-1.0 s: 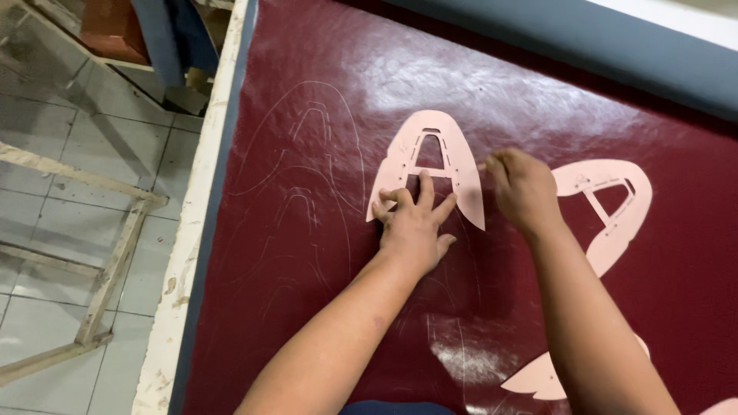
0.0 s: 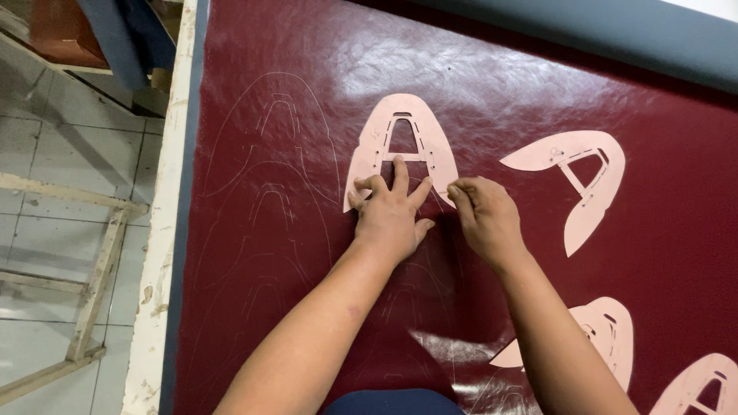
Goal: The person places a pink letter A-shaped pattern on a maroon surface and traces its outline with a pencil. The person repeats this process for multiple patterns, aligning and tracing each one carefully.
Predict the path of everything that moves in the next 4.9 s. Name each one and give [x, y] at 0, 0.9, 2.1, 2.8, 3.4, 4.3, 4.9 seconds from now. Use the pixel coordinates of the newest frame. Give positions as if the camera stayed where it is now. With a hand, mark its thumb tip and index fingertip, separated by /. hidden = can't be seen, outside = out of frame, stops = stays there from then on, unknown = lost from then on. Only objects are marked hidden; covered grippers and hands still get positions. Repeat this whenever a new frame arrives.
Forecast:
thin pencil: [450, 191] [432, 157] [393, 139] [383, 164] [454, 141] [366, 199] [402, 130]
left hand: [430, 229]/[431, 178] [426, 231]/[430, 180] [426, 228]/[423, 185] [423, 228]/[412, 177] [367, 187]/[372, 162] [352, 190]/[364, 169] [369, 171]/[372, 163]
right hand: [453, 190]/[455, 187] [430, 153]/[435, 151] [392, 140]/[393, 134] [384, 161]/[387, 160] [462, 133]/[454, 130] [367, 204]/[372, 198] [408, 130]/[408, 128]

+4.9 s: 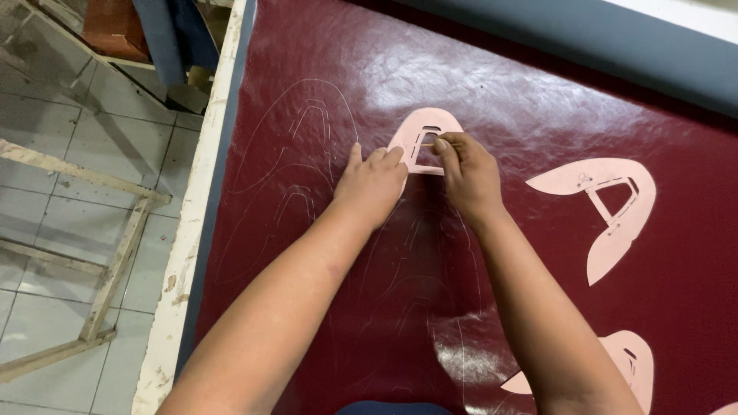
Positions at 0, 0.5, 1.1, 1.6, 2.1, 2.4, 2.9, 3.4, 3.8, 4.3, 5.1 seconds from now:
thin pencil: [434, 144] [420, 137] [418, 136] [433, 124] [455, 124] [455, 133] [458, 149] [477, 155] [481, 165] [469, 182] [418, 159]
left hand: [397, 182]/[400, 174] [392, 182]/[402, 165] [396, 176]/[410, 157] [392, 186]/[416, 153] [396, 181]/[424, 161] [402, 183]/[430, 173] [403, 182]/[431, 172] [404, 181]/[431, 172] [404, 180]/[431, 173] [389, 168]/[405, 157] [382, 192]/[401, 160]
right hand: [439, 144]/[439, 142] [418, 139]/[424, 141] [419, 127]/[426, 129] [435, 110]/[436, 111] [457, 112]/[460, 115] [455, 127]/[459, 126] [460, 145]/[464, 142] [471, 155]/[471, 154] [471, 163]/[472, 162] [471, 178]/[472, 174] [413, 153]/[413, 149]

